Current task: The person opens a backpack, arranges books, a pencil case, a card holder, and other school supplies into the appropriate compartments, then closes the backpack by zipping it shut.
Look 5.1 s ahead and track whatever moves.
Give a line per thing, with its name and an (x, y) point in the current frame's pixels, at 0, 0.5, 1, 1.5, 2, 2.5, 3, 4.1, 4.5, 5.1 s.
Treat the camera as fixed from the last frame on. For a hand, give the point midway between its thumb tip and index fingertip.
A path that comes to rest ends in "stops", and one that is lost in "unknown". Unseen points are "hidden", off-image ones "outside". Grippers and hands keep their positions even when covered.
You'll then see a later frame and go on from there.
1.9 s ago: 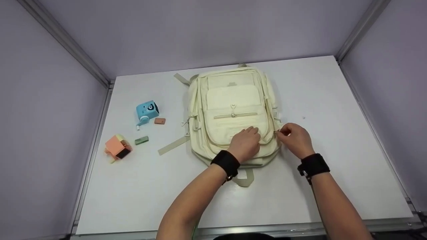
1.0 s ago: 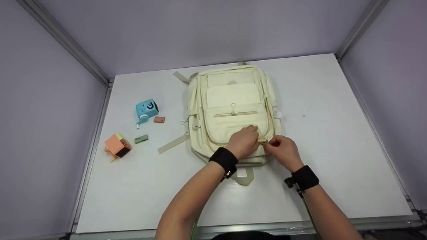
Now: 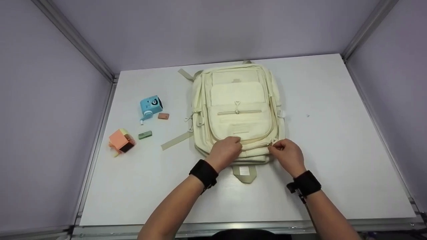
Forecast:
left hand: (238, 148) (239, 145) (238, 146) (218, 145) (221, 145) (223, 143) (223, 146) (218, 149) (213, 145) (212, 146)
right hand: (270, 147) (256, 148) (246, 150) (248, 149) (246, 150) (232, 151) (226, 150) (228, 148) (228, 148) (219, 146)

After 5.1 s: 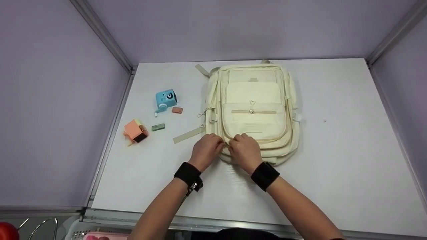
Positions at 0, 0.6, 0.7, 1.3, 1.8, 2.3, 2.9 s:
left hand: (224, 143) (219, 133) (218, 131) (218, 126) (217, 126) (217, 114) (217, 104)
right hand: (230, 144) (231, 141) (231, 141) (230, 141) (226, 136) stops

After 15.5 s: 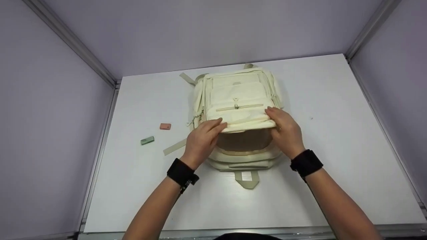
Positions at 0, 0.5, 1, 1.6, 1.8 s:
left hand: (224, 127) (228, 147) (226, 147) (225, 145) (213, 128)
right hand: (270, 116) (262, 146) (259, 144) (231, 133) (230, 134)

